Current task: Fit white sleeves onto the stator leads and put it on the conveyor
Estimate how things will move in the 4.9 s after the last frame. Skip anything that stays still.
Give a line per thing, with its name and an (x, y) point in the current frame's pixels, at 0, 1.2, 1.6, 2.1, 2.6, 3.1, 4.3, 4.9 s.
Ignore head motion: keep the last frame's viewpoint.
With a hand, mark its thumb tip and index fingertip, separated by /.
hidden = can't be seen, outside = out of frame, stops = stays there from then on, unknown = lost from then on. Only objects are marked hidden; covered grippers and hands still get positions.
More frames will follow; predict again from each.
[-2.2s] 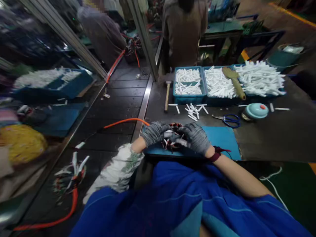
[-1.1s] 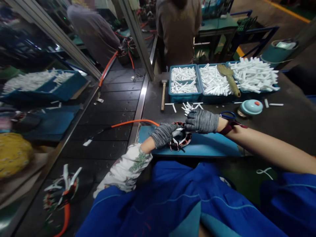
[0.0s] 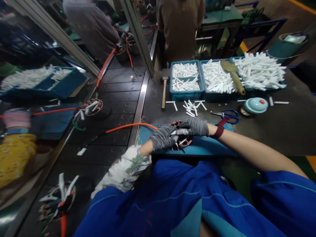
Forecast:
blue-handled scissors: (226, 116) (226, 116) (220, 114) (207, 123) (195, 136) (192, 132) (226, 119) (226, 119)
left hand: (177, 136)/(179, 132) (176, 133)/(178, 132) (178, 134)/(179, 130) (182, 132)/(182, 131) (180, 132)/(179, 128) (182, 132)/(181, 130) (177, 134)/(180, 134) (179, 133)/(177, 133)
right hand: (177, 133)/(175, 132) (180, 131)/(177, 132) (222, 114)/(218, 112) (207, 126)/(201, 114) (190, 134)/(182, 124) (190, 132)/(186, 129) (180, 132)/(177, 134) (180, 131)/(181, 132)

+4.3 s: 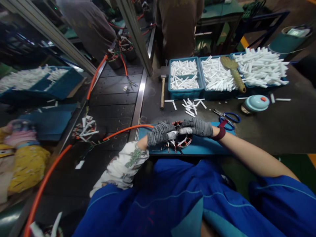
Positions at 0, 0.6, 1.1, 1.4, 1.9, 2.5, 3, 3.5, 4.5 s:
copper-wound stator with orange cable: (180, 135) (179, 135) (181, 136) (179, 135) (171, 132) stops
white insulating sleeve: hidden hidden hidden hidden (194, 116) (194, 132) (190, 129) (186, 133) (182, 133)
left hand: (176, 134)/(179, 133) (179, 133)/(176, 133) (190, 134)/(185, 131) (169, 148)/(175, 129) (181, 147)/(170, 124) (168, 146)/(169, 136) (168, 146)/(170, 137) (170, 142)/(171, 134) (170, 143)/(171, 134)
right hand: (179, 132)/(177, 134) (179, 131)/(180, 132) (190, 130)/(189, 128) (189, 141)/(192, 136) (193, 116)/(193, 113) (194, 132)/(191, 131) (184, 130)/(182, 128) (188, 134)/(189, 134) (181, 134)/(178, 131)

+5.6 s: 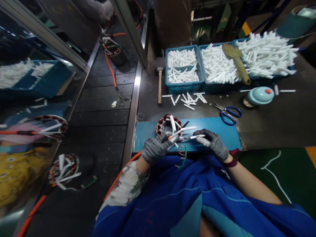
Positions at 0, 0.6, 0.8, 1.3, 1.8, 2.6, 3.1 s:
copper-wound stator with orange cable: (169, 129) (169, 130) (170, 129) (169, 130) (169, 129) (130, 139) hidden
white insulating sleeve: (189, 128) (188, 128) (189, 128) (188, 128) (188, 129) (145, 132) hidden
white insulating sleeve: (197, 136) (187, 140) (183, 139) (184, 139) (181, 140) (142, 143) hidden
left hand: (168, 143)/(175, 136) (170, 142)/(175, 136) (170, 142)/(175, 136) (172, 142)/(175, 137) (170, 144)/(172, 138) (134, 150)/(134, 139) unknown
right hand: (196, 138)/(193, 135) (187, 141)/(181, 137) (183, 141)/(179, 140) (184, 142)/(179, 136) (178, 136)/(171, 139) (201, 131)/(199, 129) (200, 132)/(198, 130)

